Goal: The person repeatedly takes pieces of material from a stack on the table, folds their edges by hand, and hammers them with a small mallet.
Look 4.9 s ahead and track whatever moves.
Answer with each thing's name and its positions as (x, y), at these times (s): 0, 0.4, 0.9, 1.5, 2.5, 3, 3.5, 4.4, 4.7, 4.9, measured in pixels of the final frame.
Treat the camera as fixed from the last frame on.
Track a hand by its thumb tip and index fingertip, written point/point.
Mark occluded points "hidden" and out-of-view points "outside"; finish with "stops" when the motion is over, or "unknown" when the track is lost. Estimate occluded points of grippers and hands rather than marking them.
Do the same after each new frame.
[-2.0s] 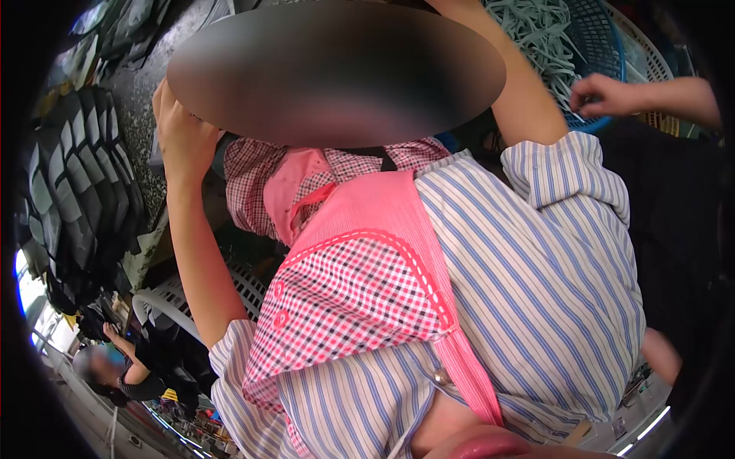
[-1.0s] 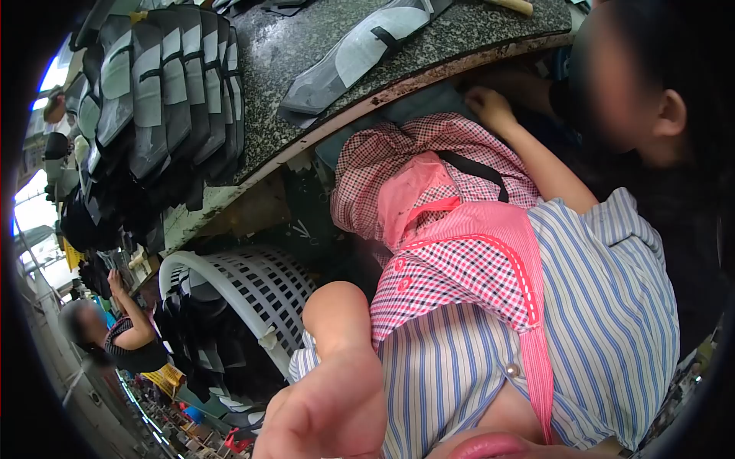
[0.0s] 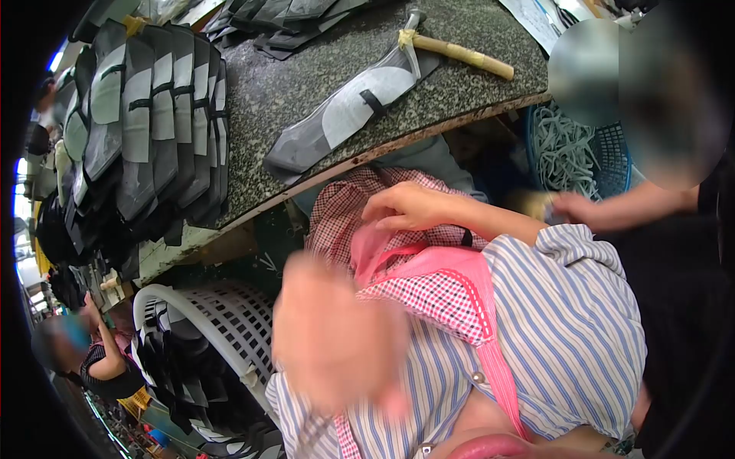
small hammer with taped steel head: (427, 44) (418, 39) (450, 28) (427, 42) (415, 23) (412, 29) (403, 52) (421, 32) (419, 44) (420, 23)
dark leather piece with grey patch and black tab: (357, 99) (362, 108) (358, 130) (356, 136) (358, 137) (361, 130) (361, 141) (384, 126) stops
left hand: (415, 363)/(405, 331) (381, 62)/(377, 53) (390, 74)/(386, 54) (390, 73)/(390, 62) (380, 83)/(385, 69) (387, 87)/(387, 74) (379, 95)/(383, 79) (396, 86)/(395, 77) (383, 95)/(385, 78) (383, 99)/(388, 80)
right hand: (380, 227)/(368, 214) (443, 57)/(426, 19) (455, 54)/(430, 22) (441, 68)/(418, 47) (425, 51)/(407, 29) (417, 53)/(404, 36) (415, 69)/(396, 50) (428, 60)/(410, 40) (430, 69)/(413, 48) (424, 52)/(406, 29)

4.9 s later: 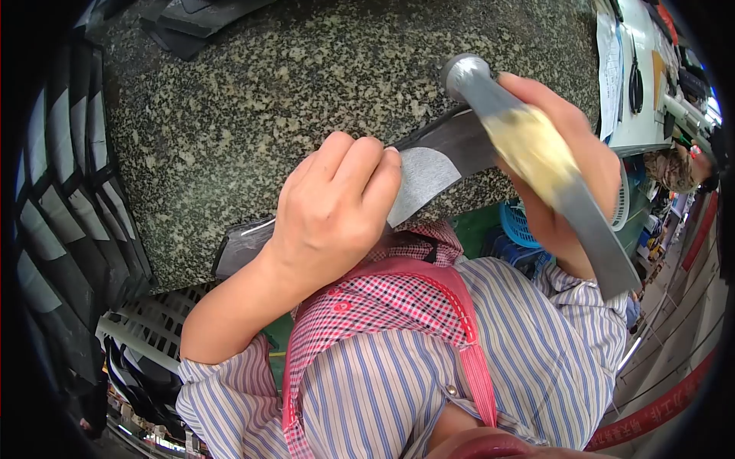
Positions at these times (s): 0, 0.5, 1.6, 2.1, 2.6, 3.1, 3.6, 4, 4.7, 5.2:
small hammer with taped steel head: (533, 154) (466, 167) (418, 187) (426, 212) (550, 206) (420, 209) (411, 199) (398, 199) (358, 224) (382, 191)
dark leather piece with grey patch and black tab: (365, 197) (373, 202) (360, 218) (354, 227) (416, 187) (417, 188) (399, 202) (381, 209) (375, 205) (374, 205)
left hand: (371, 180)/(391, 155) (363, 189)/(376, 164) (321, 216)/(326, 197) (313, 230)/(317, 219) (351, 197)/(370, 180) (332, 209)/(343, 189) (305, 209)/(310, 195) (281, 220)/(292, 205) (280, 220)/(268, 200) (284, 226)/(278, 221)
right hand: (484, 155)/(484, 95) (458, 182)/(444, 122) (427, 204)/(385, 157) (402, 217)/(358, 176) (449, 180)/(432, 124) (430, 211)/(400, 167) (423, 203)/(379, 162) (399, 208)/(361, 171) (365, 233)/(334, 198) (357, 215)/(317, 174)

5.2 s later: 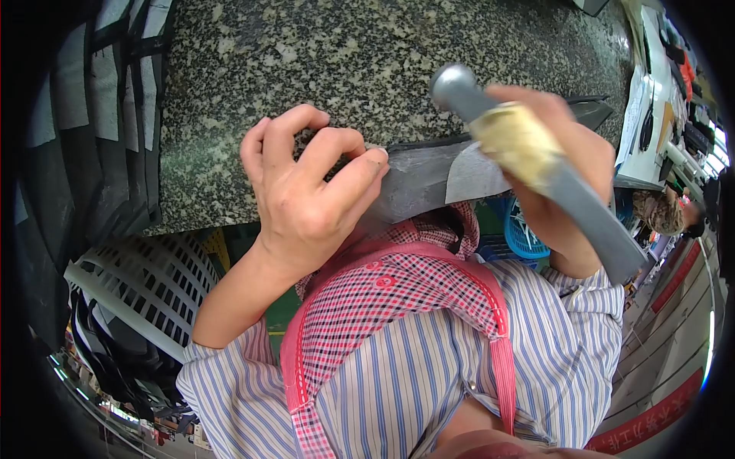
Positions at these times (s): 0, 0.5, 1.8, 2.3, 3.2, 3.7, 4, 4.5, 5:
small hammer with taped steel head: (519, 146) (500, 181) (620, 182) (617, 13) (576, 169) (568, 172) (603, 173) (563, 166) (550, 173)
dark leather piece with grey patch and frayed tab: hidden hidden hidden hidden (460, 189) (451, 194) (446, 191) stops
right hand: (473, 167)/(467, 112) (444, 186)/(452, 128) (595, 191)/(607, 169) (612, 16)/(610, 13) (573, 179)/(583, 166) (557, 184)/(567, 166) (575, 177)/(587, 148) (554, 181)/(572, 159) (540, 180)/(556, 160)

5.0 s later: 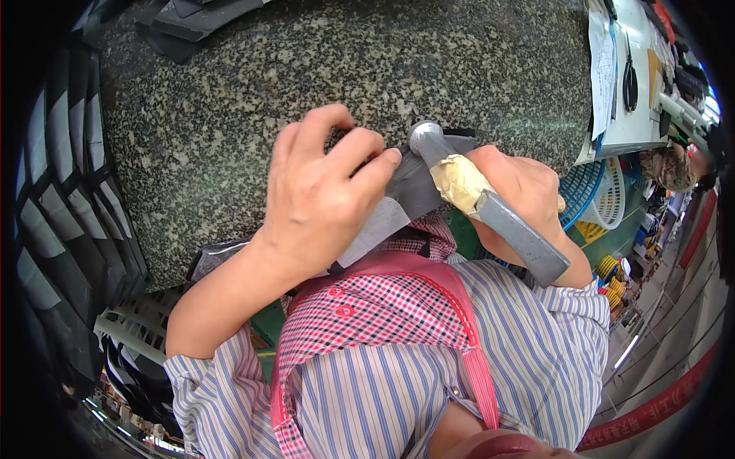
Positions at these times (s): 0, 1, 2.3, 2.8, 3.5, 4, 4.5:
small hammer with taped steel head: (464, 185) (481, 127) (504, 154) (456, 152) (499, 128) (510, 120) (500, 129)
dark leather piece with grey patch and frayed tab: (327, 238) (336, 230) (363, 191) (369, 205) (378, 178) stops
left hand: (371, 179)/(391, 153) (380, 191)/(387, 168) (378, 165)/(401, 136) (369, 176)/(376, 143) (363, 155)/(356, 129) (358, 159)/(345, 144) (360, 158)/(367, 129)
right hand: (456, 194)/(465, 170) (472, 147)/(485, 131) (460, 158)/(476, 132) (446, 172)/(462, 148) (464, 141)/(487, 126) (478, 135)/(496, 117) (472, 145)/(499, 132)

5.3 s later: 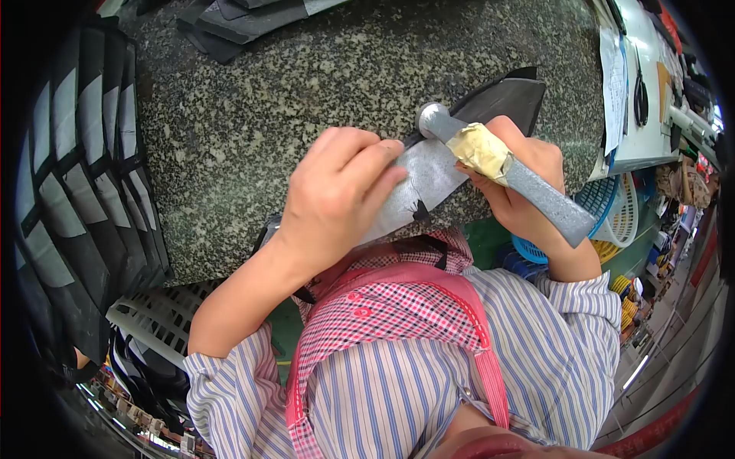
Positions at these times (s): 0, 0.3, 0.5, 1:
small hammer with taped steel head: (483, 151) (464, 169) (491, 158) (436, 190)
left hand: (394, 174)/(405, 149) (387, 176)/(397, 155) (370, 186)/(381, 166) (359, 192)/(363, 179)
right hand: (463, 170)/(477, 151) (453, 179)/(472, 159) (451, 181)/(465, 159) (428, 199)/(438, 173)

